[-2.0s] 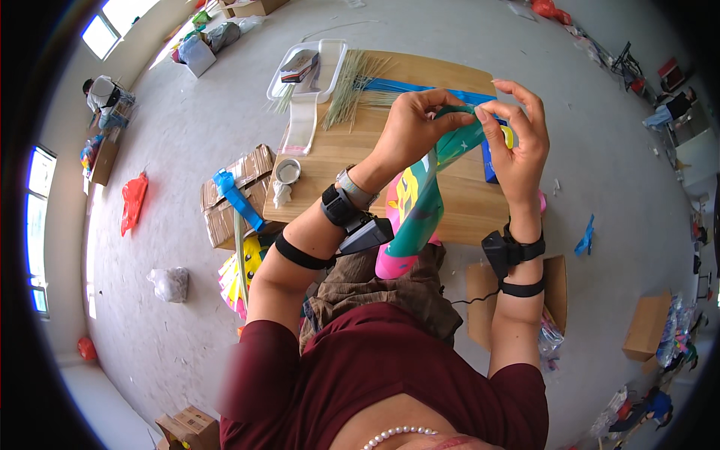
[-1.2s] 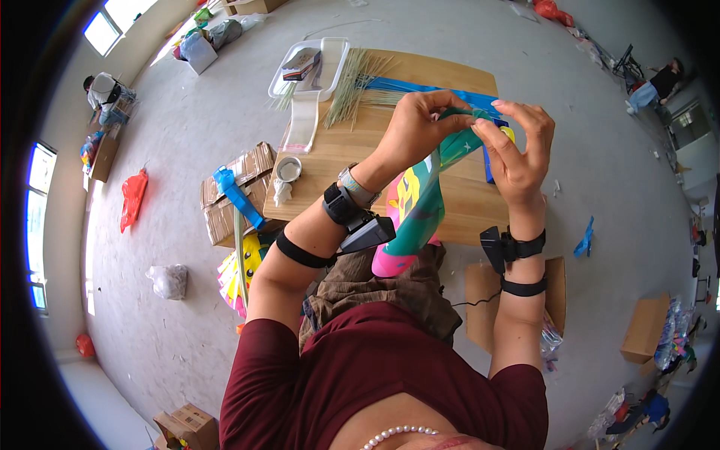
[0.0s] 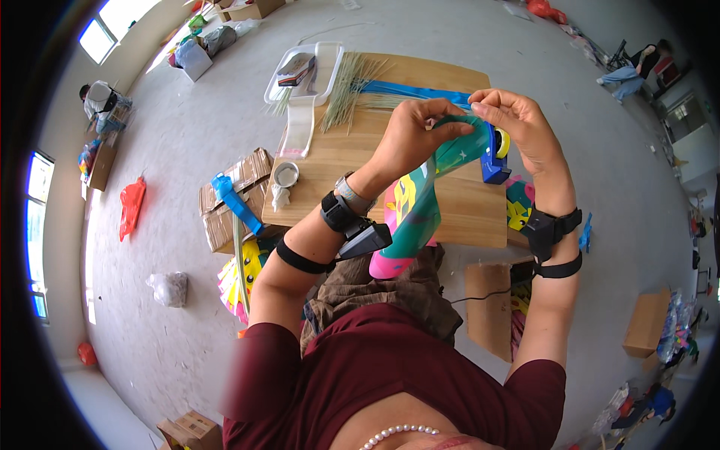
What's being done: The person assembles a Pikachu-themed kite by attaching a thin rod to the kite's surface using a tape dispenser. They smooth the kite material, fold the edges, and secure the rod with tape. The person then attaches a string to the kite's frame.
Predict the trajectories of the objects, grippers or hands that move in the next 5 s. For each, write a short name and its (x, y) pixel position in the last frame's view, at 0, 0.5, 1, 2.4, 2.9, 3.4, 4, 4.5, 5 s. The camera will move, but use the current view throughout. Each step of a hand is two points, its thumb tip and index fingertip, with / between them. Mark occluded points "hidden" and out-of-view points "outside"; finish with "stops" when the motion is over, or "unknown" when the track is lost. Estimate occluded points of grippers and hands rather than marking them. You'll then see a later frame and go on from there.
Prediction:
teal and pink Pikachu kite sheet: (419, 191) (416, 189) (425, 182) (442, 159) (436, 92) (442, 119) (427, 158) (418, 155) (422, 134)
left hand: (466, 132)/(463, 126) (463, 135)/(457, 127) (456, 130)/(451, 125) (439, 132)/(446, 96) (388, 151)/(385, 118) (331, 160)/(335, 148) (344, 132)/(352, 120) (371, 84)/(385, 74) (380, 52)/(399, 41)
right hand: (477, 109)/(477, 115) (472, 116)/(472, 126) (471, 116)/(473, 111) (501, 110)/(497, 106) (568, 113)/(572, 113) (568, 148)/(568, 147) (522, 184)/(521, 182) (507, 184)/(506, 184) (502, 180)/(501, 178)

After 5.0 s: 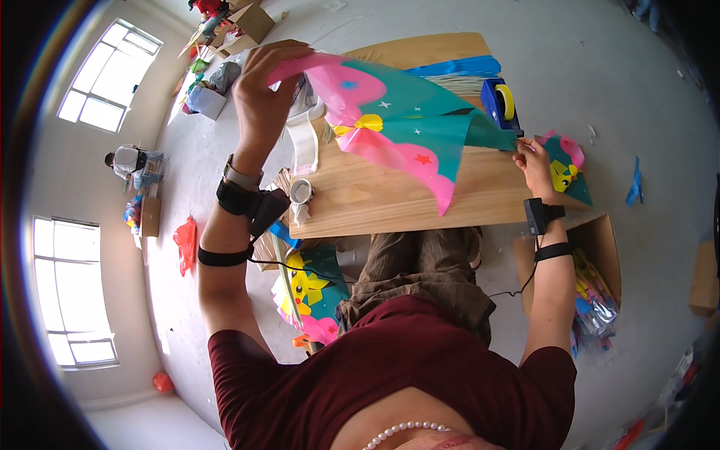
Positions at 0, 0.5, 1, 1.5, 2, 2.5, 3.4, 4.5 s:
teal and pink Pikachu kite sheet: (399, 121) (394, 112) (376, 104) (388, 80) (428, 79) (442, 130) (430, 140) (436, 138)
left hand: (301, 68)/(308, 52) (297, 41)/(314, 25) (314, 24)/(328, 13) (273, 15)/(284, 0) (318, 174)/(323, 167) (340, 193)/(343, 187) (346, 232)/(343, 205) (351, 136)/(350, 132)
right hand: (519, 143)/(517, 141) (513, 137)/(511, 137) (441, 126)/(443, 132) (442, 98)/(445, 98) (501, 63)/(497, 42) (515, 97)/(497, 88) (477, 172)/(466, 151) unknown

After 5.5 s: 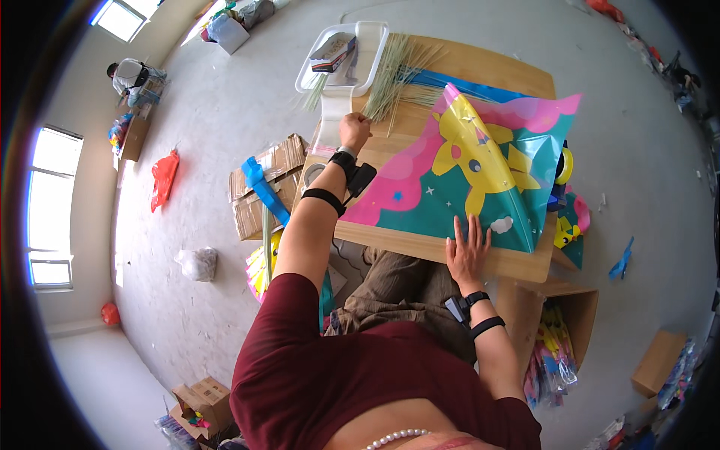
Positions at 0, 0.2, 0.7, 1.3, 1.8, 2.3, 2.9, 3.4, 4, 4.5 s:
thin pale kite rod: (388, 88) (383, 89) (407, 107) (448, 243) (447, 251) (422, 203) (413, 220) (415, 224) stops
left hand: (370, 119)/(369, 123) (361, 127)/(360, 131) (367, 173)/(370, 174) (373, 268)/(373, 270) (375, 263)/(377, 261) (355, 204)/(358, 202) (346, 217)/(356, 212) stops
right hand: (451, 240)/(459, 216) (452, 238)/(460, 215) (453, 234)/(465, 213) (488, 233)/(482, 230) (463, 248)/(459, 244) (480, 210)/(479, 210) (478, 232)/(480, 227) (492, 248)/(497, 236) (482, 249)/(486, 234) (477, 250)/(478, 236)

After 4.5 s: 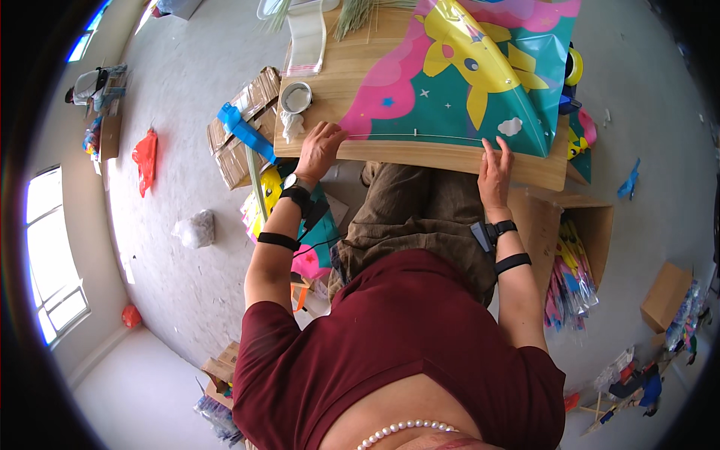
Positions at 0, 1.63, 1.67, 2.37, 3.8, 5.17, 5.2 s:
left hand: (338, 140)/(347, 133) (409, 136)/(410, 128) (409, 136)/(410, 128) (412, 136)/(412, 130) (345, 154)/(332, 135) stops

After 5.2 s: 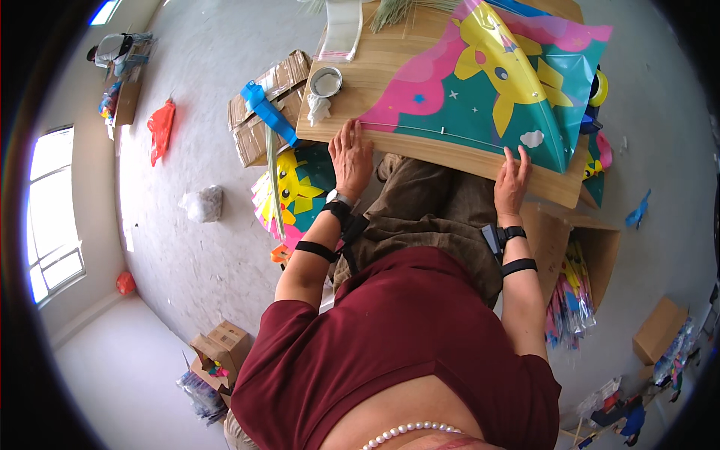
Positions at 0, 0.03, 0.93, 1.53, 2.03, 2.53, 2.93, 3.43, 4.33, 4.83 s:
thin pale kite rod: (434, 132) (435, 132) (437, 131) (438, 131) (438, 131) (438, 131) (438, 131) (438, 132) (450, 134) (450, 134)
left hand: (370, 143)/(358, 122) (370, 143)/(358, 122) (369, 144)/(358, 121) (369, 144)/(359, 122) (368, 144)/(359, 122) (369, 144)/(358, 122) (369, 144)/(358, 123) (369, 144)/(357, 122) (363, 143)/(359, 116) (437, 136)/(449, 110)
right hand: (506, 164)/(508, 148) (506, 164)/(509, 147) (510, 163)/(515, 149) (509, 163)/(513, 150) (509, 163)/(513, 150) (508, 163)/(512, 150) (508, 163)/(512, 149) (508, 163)/(515, 149) (584, 56)/(588, 55) (572, 102)/(577, 95)

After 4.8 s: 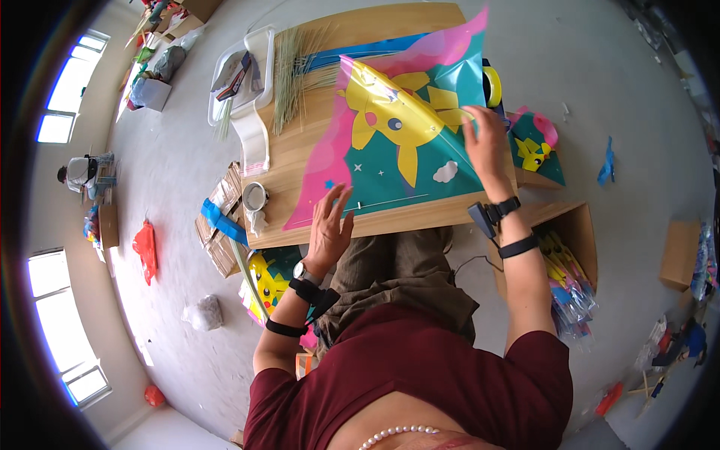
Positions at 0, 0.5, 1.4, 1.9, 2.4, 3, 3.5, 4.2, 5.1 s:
teal and pink Pikachu kite sheet: (399, 129) (416, 130) stops
strip of clear tape: hidden (498, 117) (515, 231) (505, 227) (505, 231) (505, 230) (513, 201) (511, 187) (506, 173)
left hand: (351, 214)/(351, 188) (481, 147)/(484, 144) (482, 118)/(491, 126) (488, 130)/(491, 134) (487, 144)/(494, 147) (485, 141)/(489, 142) (490, 97)/(501, 89) (477, 69)/(493, 76) (489, 72)/(497, 62)
right hand: (468, 117)/(470, 107) (499, 115)/(498, 119) (532, 323)/(530, 323) (522, 318)/(520, 318) (522, 316)/(519, 315) (520, 315)/(517, 315) (520, 317)/(518, 316) (527, 315)/(524, 315) (513, 292)/(511, 292)

